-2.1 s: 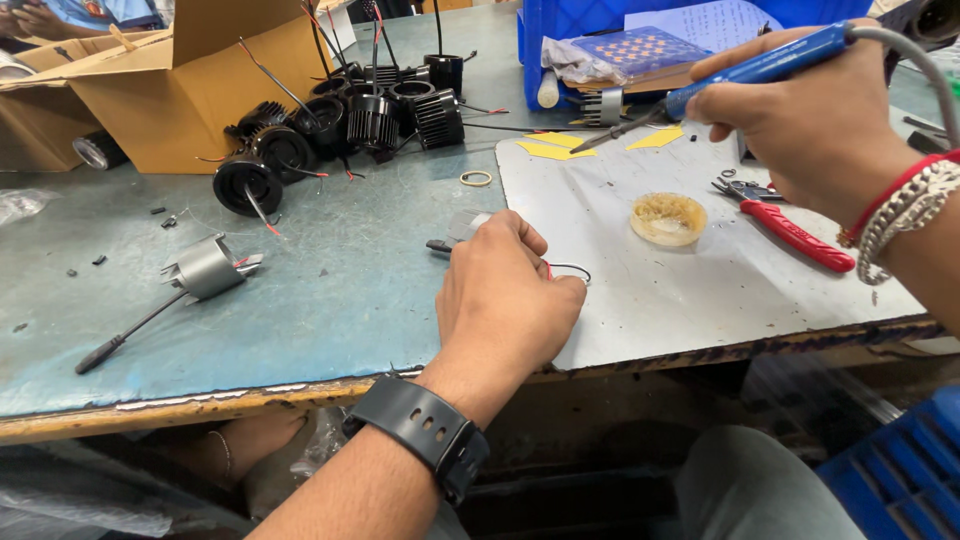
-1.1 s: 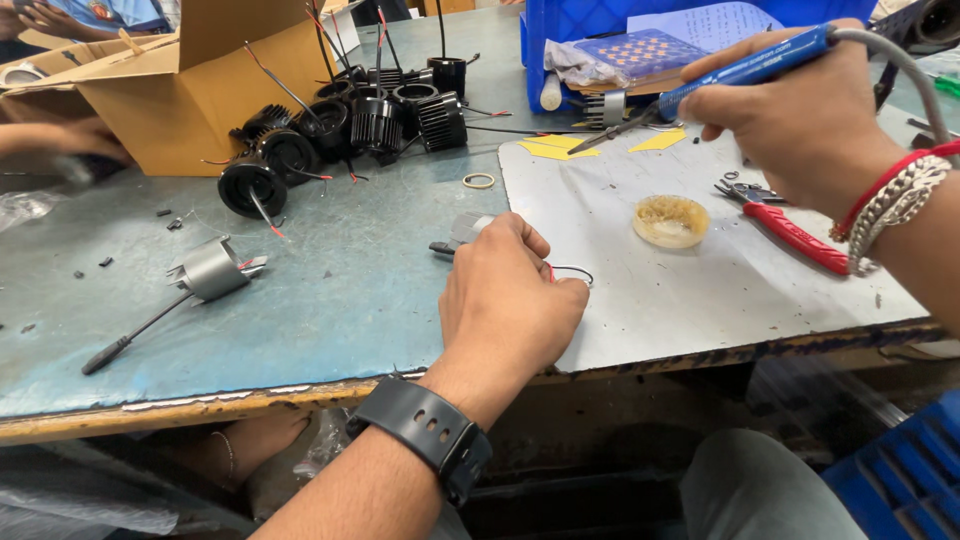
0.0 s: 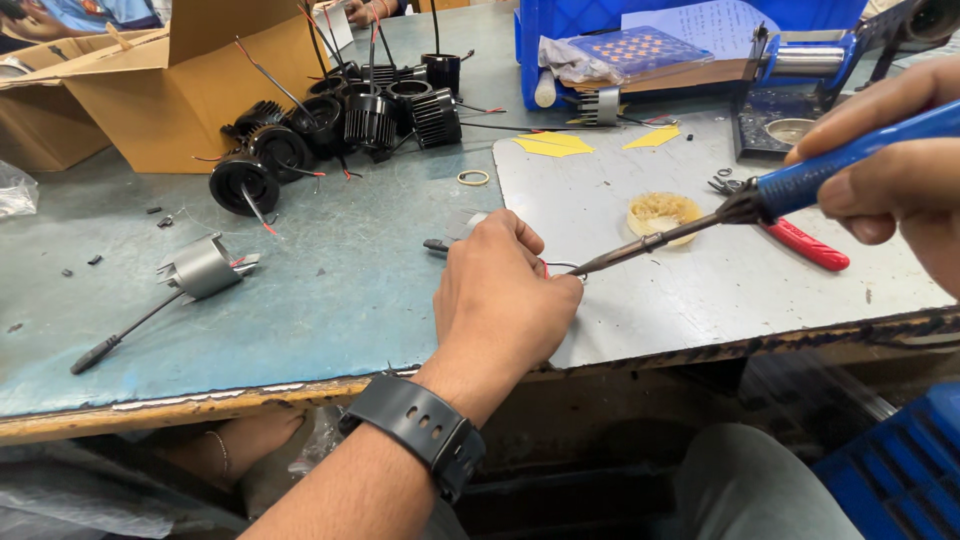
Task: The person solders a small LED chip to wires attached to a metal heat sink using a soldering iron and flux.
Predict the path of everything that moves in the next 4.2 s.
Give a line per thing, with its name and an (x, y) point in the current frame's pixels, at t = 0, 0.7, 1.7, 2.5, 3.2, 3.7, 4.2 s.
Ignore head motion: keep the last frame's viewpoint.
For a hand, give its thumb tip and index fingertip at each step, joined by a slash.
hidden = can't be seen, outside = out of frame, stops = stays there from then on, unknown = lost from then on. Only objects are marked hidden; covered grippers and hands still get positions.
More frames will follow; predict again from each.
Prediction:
blue soldering iron: (795, 186) (783, 205) (777, 190) (785, 191) (784, 208) stops
right hand: (836, 181)/(812, 150) (800, 204)/(817, 207) (813, 193)/(821, 193) (828, 202)/(823, 181) (816, 219)/(808, 187) (827, 214)/(819, 187) (828, 216)/(810, 174)

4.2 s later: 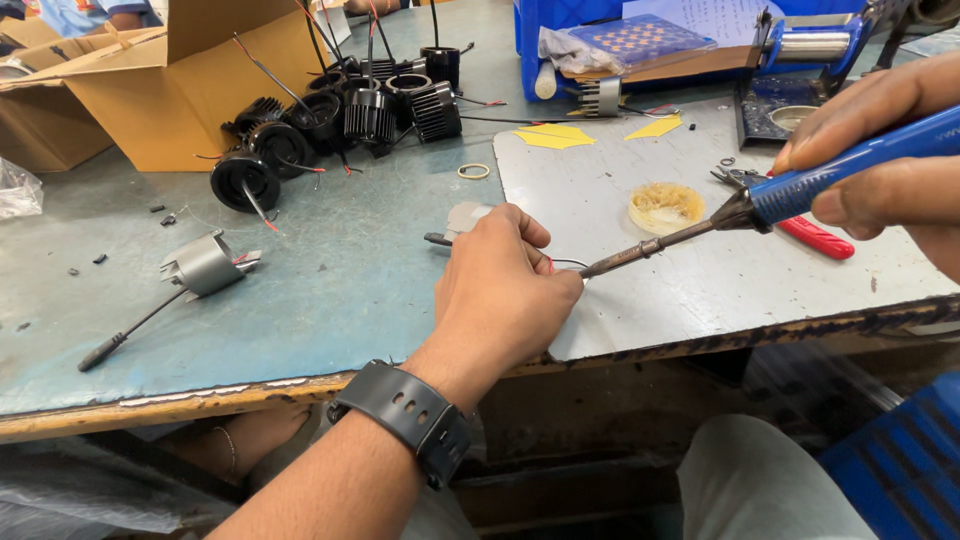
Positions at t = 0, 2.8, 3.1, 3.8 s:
left hand: (556, 274)/(536, 246) (565, 275)/(532, 247) (558, 279)/(536, 246) (570, 268)/(562, 269)

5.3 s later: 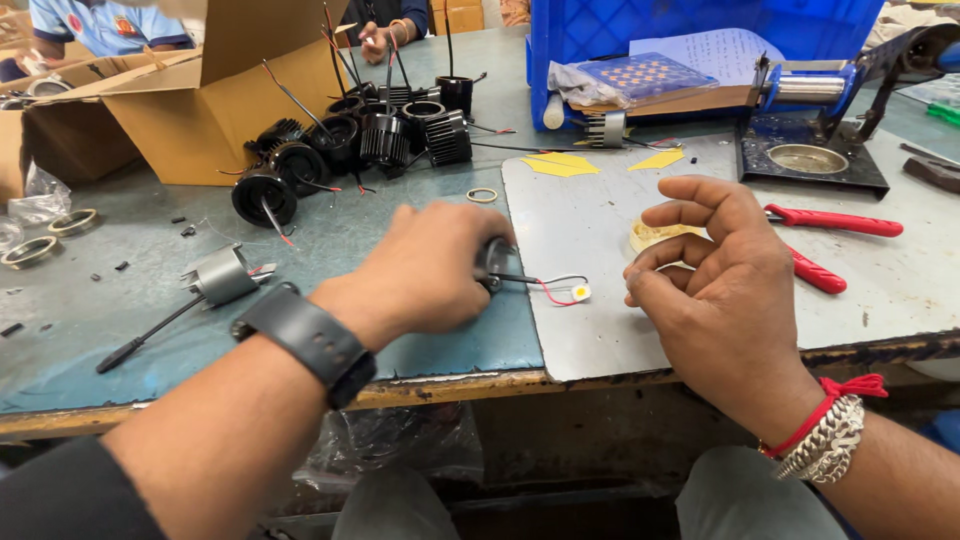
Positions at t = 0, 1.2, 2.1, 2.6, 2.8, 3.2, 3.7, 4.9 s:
silver heat sink with LED chip: (489, 261) (207, 250) (89, 247) hidden hidden hidden hidden hidden
silver heat sink with black cable: (221, 278) (227, 284) (64, 267) hidden hidden hidden hidden hidden
finned silver heat sink: (606, 129) (606, 129) (606, 129) (606, 129) (606, 129) (596, 112) (612, 121) (88, 256)
left hand: (465, 289)/(506, 252) (252, 276)/(213, 233) (139, 253)/(109, 239) (497, 105)/(499, 72) (566, 105)/(594, 63) (558, 136)/(586, 100) (608, 161)/(595, 130) (128, 244)/(46, 238)
right hand: (640, 268)/(664, 187) (639, 265)/(662, 189) (633, 265)/(655, 191) (627, 267)/(647, 188) (620, 269)/(639, 192) (616, 278)/(629, 200) (608, 279)/(618, 198) (620, 277)/(636, 206)

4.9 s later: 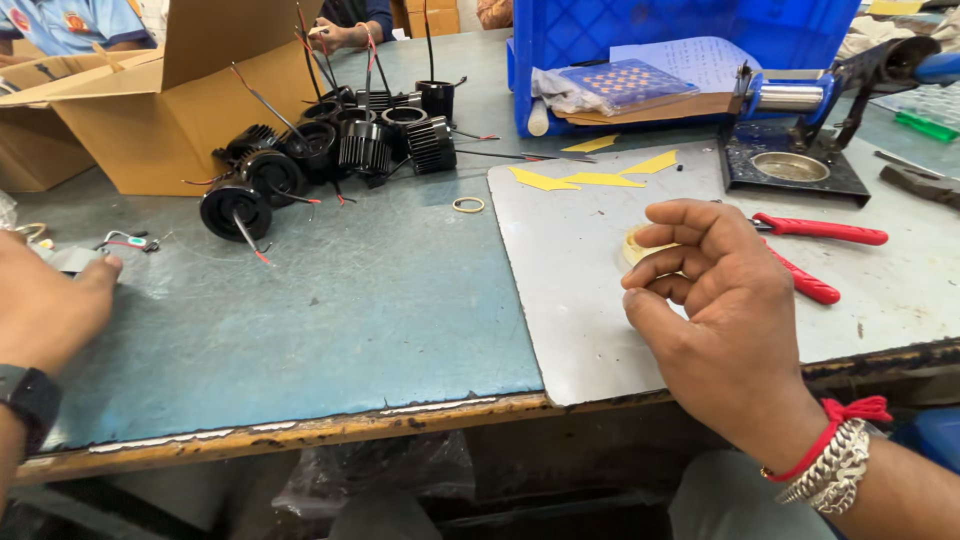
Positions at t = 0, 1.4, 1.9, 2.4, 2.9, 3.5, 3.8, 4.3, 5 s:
round tub of yellow flux: (643, 246) (679, 207) (687, 204) stops
left hand: (117, 251)/(29, 245) (616, 420)/(558, 287) (597, 407)/(558, 311) (593, 408)/(553, 296) (600, 400)/(550, 302) (609, 414)/(557, 311) (612, 421)/(556, 315) (598, 364)/(554, 295) (567, 347)/(546, 293)
right hand: (635, 291)/(651, 219) (662, 207)/(694, 122) (787, 279)/(824, 202) (767, 272)/(804, 191) (725, 96)/(731, 67) (648, 100)/(693, 77) (646, 111)/(687, 90) (636, 115)/(677, 89) (640, 115)/(682, 83)

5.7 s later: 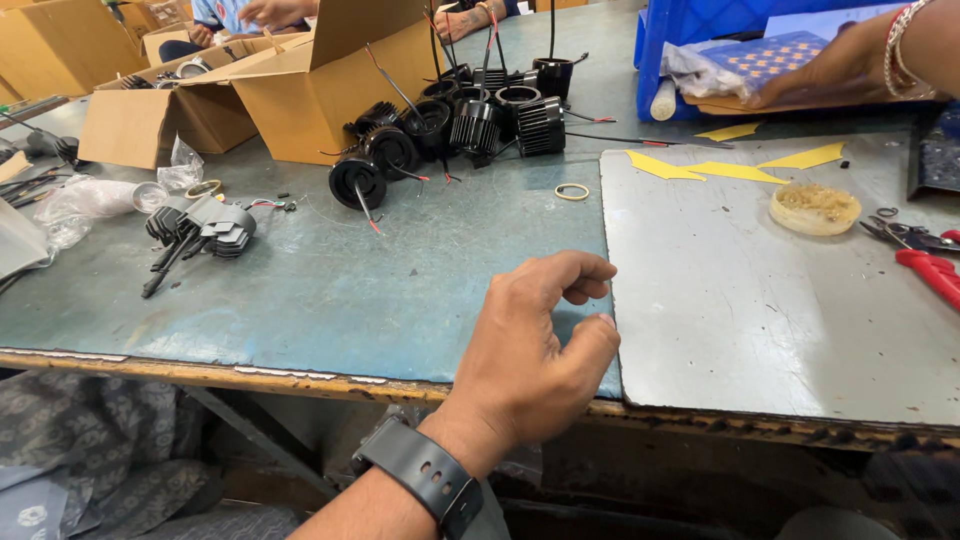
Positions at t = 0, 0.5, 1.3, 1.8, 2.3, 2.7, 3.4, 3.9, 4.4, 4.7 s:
light grey work mat: (822, 274) (822, 274) (822, 274) (822, 274) (822, 274) (822, 274) (828, 279) (776, 280) (748, 282) (720, 280)
left hand: (601, 321)/(604, 279) (595, 319)/(598, 278) (582, 306)/(592, 265) (600, 314)/(602, 274) (616, 324)/(606, 292) (627, 329)/(613, 304) (599, 301)/(587, 298) (541, 300)/(520, 285) (502, 303)/(482, 288) (468, 298)/(449, 283)
right hand: (766, 105)/(823, 65) (799, 79)/(864, 22) outside unknown

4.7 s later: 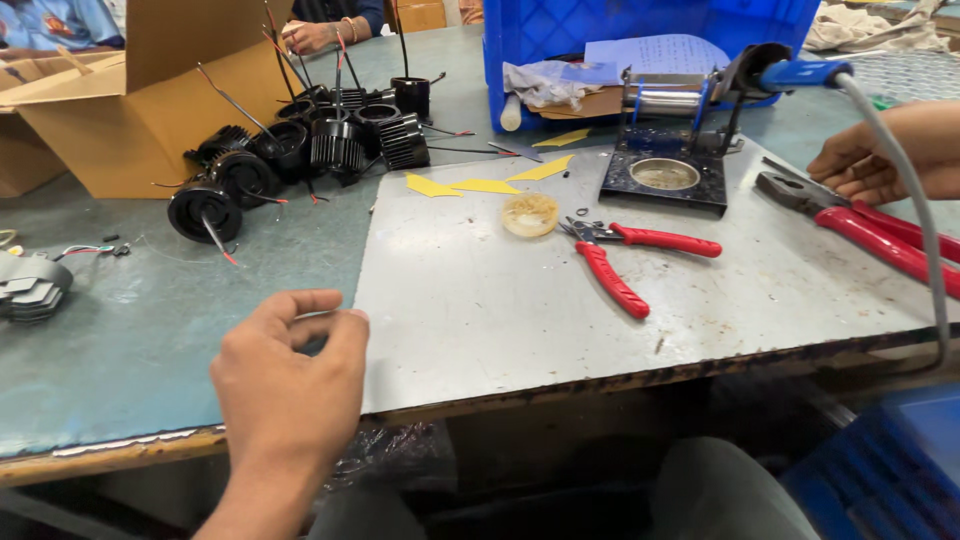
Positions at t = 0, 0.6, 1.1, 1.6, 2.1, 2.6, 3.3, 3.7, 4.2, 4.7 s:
small red wire cutters: (622, 255) (622, 255) (622, 255) (622, 255) (622, 255) (622, 255) (670, 249) (694, 259) stops
black soldering stand with solder spool: (666, 143) (666, 143) (666, 143) (666, 143) (666, 143) (666, 143) (666, 143) (666, 143) (648, 135) (647, 128)
left hand: (350, 316)/(330, 304) (319, 323)/(299, 315) (331, 323)/(310, 320) (328, 330)/(306, 322) (333, 318)/(306, 312) (340, 321)/(305, 307) (336, 329)/(302, 307) (337, 327)/(305, 305) (339, 330)/(309, 310) (345, 342)/(307, 312)
right hand: (817, 166)/(824, 177) (798, 165)/(803, 183) (799, 171)/(808, 182) (819, 172)/(824, 184) (839, 161)/(839, 143) (637, 282)/(662, 212) (682, 298)/(725, 208) (687, 247)/(739, 190) (591, 204)/(651, 166) (586, 193)/(648, 154)

